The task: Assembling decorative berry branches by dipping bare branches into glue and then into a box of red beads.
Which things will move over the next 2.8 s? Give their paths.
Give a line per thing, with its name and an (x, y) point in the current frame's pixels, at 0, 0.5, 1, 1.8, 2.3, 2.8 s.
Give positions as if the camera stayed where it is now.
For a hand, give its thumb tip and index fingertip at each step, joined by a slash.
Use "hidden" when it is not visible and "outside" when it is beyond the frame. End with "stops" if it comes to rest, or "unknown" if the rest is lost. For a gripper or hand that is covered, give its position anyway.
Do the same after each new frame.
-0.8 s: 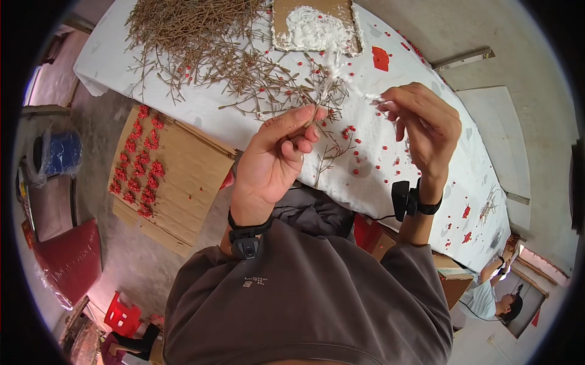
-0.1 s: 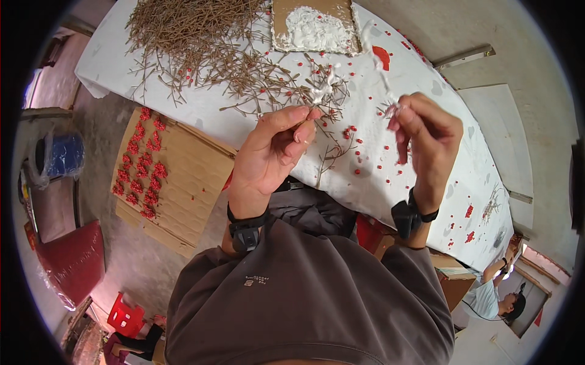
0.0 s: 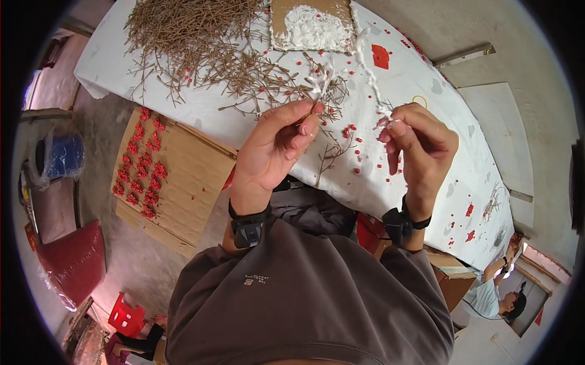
glue-coated forked branch: (319, 90) (323, 90) (321, 84) (309, 85) (324, 93) (330, 94)
glue-coated applicator twig: (370, 78) (340, 100) (336, 86) (385, 59) (352, 98) (348, 91)
left hand: (295, 102)/(319, 108) (298, 97)/(327, 102) (297, 99)/(316, 99) (286, 101)/(296, 97) (296, 102)/(323, 104) (301, 105)/(328, 111)
right hand: (392, 120)/(384, 113) (382, 117)/(377, 103) (394, 108)/(380, 92) (409, 84)/(405, 72) (390, 116)/(385, 104) (383, 108)/(372, 94)

